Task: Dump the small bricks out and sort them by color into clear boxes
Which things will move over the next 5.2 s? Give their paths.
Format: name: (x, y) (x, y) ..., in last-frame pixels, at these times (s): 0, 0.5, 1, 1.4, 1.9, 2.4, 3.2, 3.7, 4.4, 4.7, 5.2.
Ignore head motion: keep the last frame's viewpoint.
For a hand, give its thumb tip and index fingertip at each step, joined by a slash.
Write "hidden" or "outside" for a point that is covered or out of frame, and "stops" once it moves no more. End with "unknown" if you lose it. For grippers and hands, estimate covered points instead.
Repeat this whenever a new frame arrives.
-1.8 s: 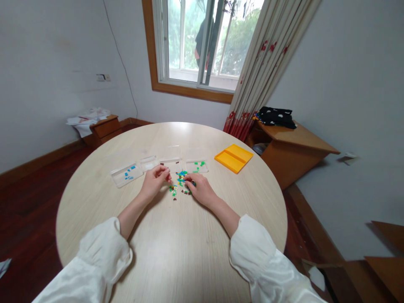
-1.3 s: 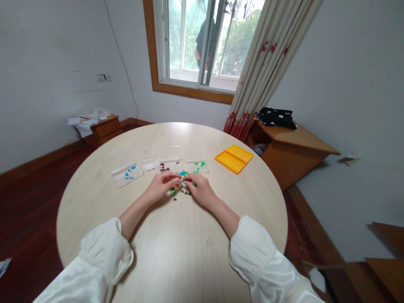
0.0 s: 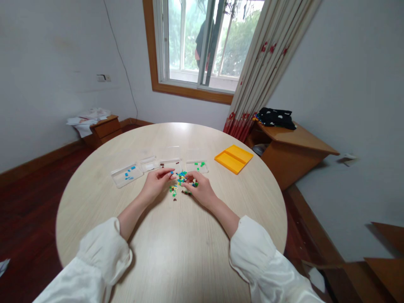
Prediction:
small blue brick: (172, 173) (163, 166) (130, 164) hidden hidden hidden hidden hidden hidden hidden hidden
small blue brick: hidden hidden hidden hidden hidden (193, 193) (188, 188) (185, 180) (181, 183) (180, 183) (161, 165)
left hand: (175, 173)/(175, 171) (166, 166)/(161, 165) (135, 165)/(127, 163) (131, 167)/(120, 166) (131, 166)/(121, 165) (135, 164)/(131, 165) (153, 165)/(149, 164) (183, 184)/(181, 188) (183, 184)/(182, 190) (182, 184)/(182, 190) (162, 163)/(162, 170)
right hand: (182, 184)/(183, 180) (183, 183)/(184, 178) (185, 182)/(184, 178) (191, 181)/(185, 182) (196, 186)/(191, 188) (197, 195)/(193, 193) (189, 187)/(189, 191) (186, 180)/(183, 181) (183, 184)/(180, 183) (182, 185)/(180, 184) (189, 182)/(185, 183)

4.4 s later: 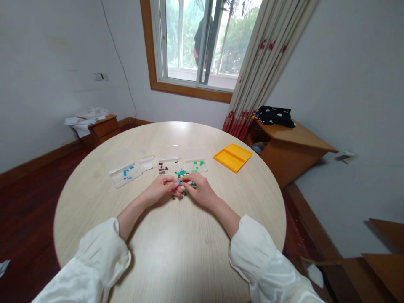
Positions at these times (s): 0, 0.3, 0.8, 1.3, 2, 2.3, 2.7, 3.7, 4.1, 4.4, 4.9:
small blue brick: (180, 182) (179, 183) (159, 165) (135, 162) (132, 167) hidden hidden hidden hidden hidden hidden
small blue brick: hidden hidden hidden hidden hidden hidden (187, 176) (181, 182) (153, 166) (143, 164) (132, 164)
left hand: (182, 183)/(181, 189) (181, 183)/(181, 189) (161, 162)/(160, 169) (136, 160)/(136, 164) (127, 164)/(127, 166) (137, 162)/(136, 165) (177, 176)/(177, 178) (182, 184)/(180, 184) (156, 166)/(153, 166) (146, 164)/(145, 163) (135, 166)/(131, 162)
right hand: (182, 183)/(178, 183) (181, 184)/(179, 183) (188, 181)/(184, 182) (188, 188)/(188, 189) (188, 187)/(188, 188) (187, 183)/(186, 184) (188, 177)/(186, 178) (183, 182)/(184, 183) (197, 184)/(192, 186) (195, 187)/(191, 188) (193, 187)/(189, 188)

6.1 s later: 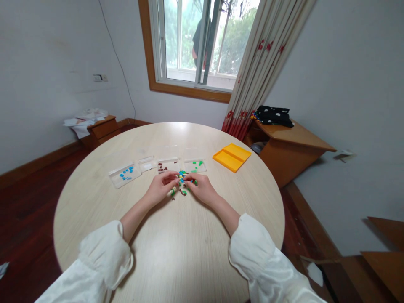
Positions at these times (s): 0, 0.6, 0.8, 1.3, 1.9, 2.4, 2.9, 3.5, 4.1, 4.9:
small blue brick: (182, 180) (158, 166) (144, 165) (129, 167) hidden hidden hidden hidden hidden hidden
small blue brick: hidden hidden hidden hidden hidden (188, 177) (180, 182) (143, 166) hidden hidden
left hand: (180, 181)/(180, 176) (160, 168)/(158, 166) (147, 166)/(144, 164) (132, 169)/(125, 165) (129, 168)/(123, 164) (161, 168)/(161, 167) (183, 185)/(181, 182) (146, 167)/(144, 166) (134, 168)/(131, 165) (131, 167)/(131, 163)
right hand: (185, 182)/(182, 182) (192, 180)/(188, 180) (195, 182)/(190, 181) (194, 183)/(191, 183) (193, 184)/(191, 184) (189, 179)/(187, 180) (183, 184)/(182, 184) (195, 189)/(191, 186) (194, 187)/(192, 188) (192, 183)/(192, 183)

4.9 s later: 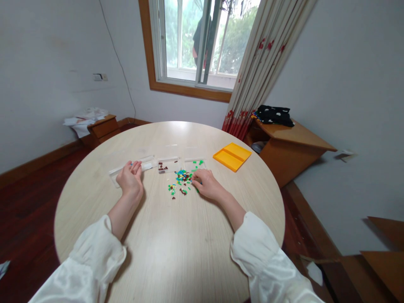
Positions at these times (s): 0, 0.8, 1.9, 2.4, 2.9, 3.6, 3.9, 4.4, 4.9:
small blue brick: (192, 180) (175, 176) (146, 163) (133, 167) (131, 168) hidden hidden hidden hidden
small green brick: hidden hidden hidden hidden (189, 177) (193, 167) (198, 166) (204, 159) hidden
left hand: (131, 165)/(131, 162) (174, 178)/(177, 176) (146, 161)/(148, 166) (134, 162)/(134, 170) (132, 166)/(130, 169) (138, 164)/(138, 167) (150, 164)/(147, 168) (156, 165)/(153, 169) (160, 165)/(158, 169)
right hand: (193, 182)/(192, 182) (191, 177)/(190, 177) (190, 182)/(188, 183) (190, 184)/(189, 185) (190, 179)/(189, 182) (194, 172)/(190, 169) (201, 169)/(196, 167) (206, 163)/(202, 158) (199, 166)/(196, 163)

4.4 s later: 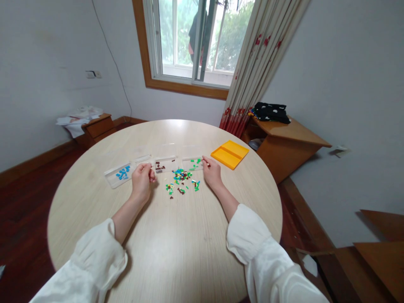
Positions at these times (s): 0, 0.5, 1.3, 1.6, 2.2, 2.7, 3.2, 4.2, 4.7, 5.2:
small green brick: hidden hidden hidden hidden hidden (189, 176) (179, 178) (163, 168) stops
left hand: (153, 164)/(150, 168) (156, 164)/(154, 169) (167, 171)/(164, 176) (170, 177)/(170, 178) (166, 173)/(167, 173) (173, 177)/(173, 177) (179, 182)/(181, 181) (166, 169)/(162, 169) stops
right hand: (203, 161)/(199, 157) (197, 165)/(194, 162) (196, 165)/(192, 167) (196, 170)/(193, 172) (195, 181)/(192, 183) (190, 177)/(188, 178) (181, 180)/(180, 181) (188, 179)/(183, 180) (180, 185)/(176, 186) (181, 186)/(179, 188)

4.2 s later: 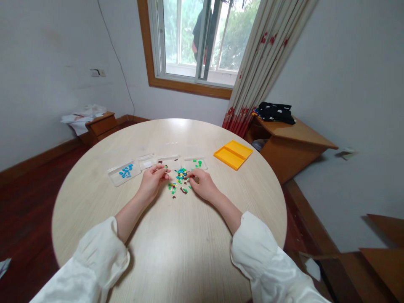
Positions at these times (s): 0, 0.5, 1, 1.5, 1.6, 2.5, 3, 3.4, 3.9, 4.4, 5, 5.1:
small green brick: (166, 167) (165, 168) (167, 169) (170, 172) (172, 171) (180, 178) (181, 178) (181, 178) (191, 173) hidden hidden hidden
small white brick: hidden hidden hidden hidden hidden (181, 178) (181, 180) (179, 179) (172, 173) (169, 171) stops
left hand: (169, 168)/(166, 168) (168, 168)/(165, 168) (169, 170)/(165, 169) (172, 172)/(169, 170) (173, 172)/(171, 168) (183, 179)/(181, 177) (184, 180)/(180, 178) (184, 180)/(180, 178) (178, 175)/(173, 173) (175, 172)/(169, 170) stops
right hand: (191, 179)/(186, 179) (183, 185)/(179, 185) (184, 186)/(182, 187) (186, 179)/(183, 181) (186, 178)/(183, 180) (185, 180)/(182, 182) (184, 182)/(182, 184) (182, 182)/(180, 185) (193, 176)/(189, 177) (199, 177)/(194, 180) (197, 180)/(194, 181) (195, 183)/(192, 183)

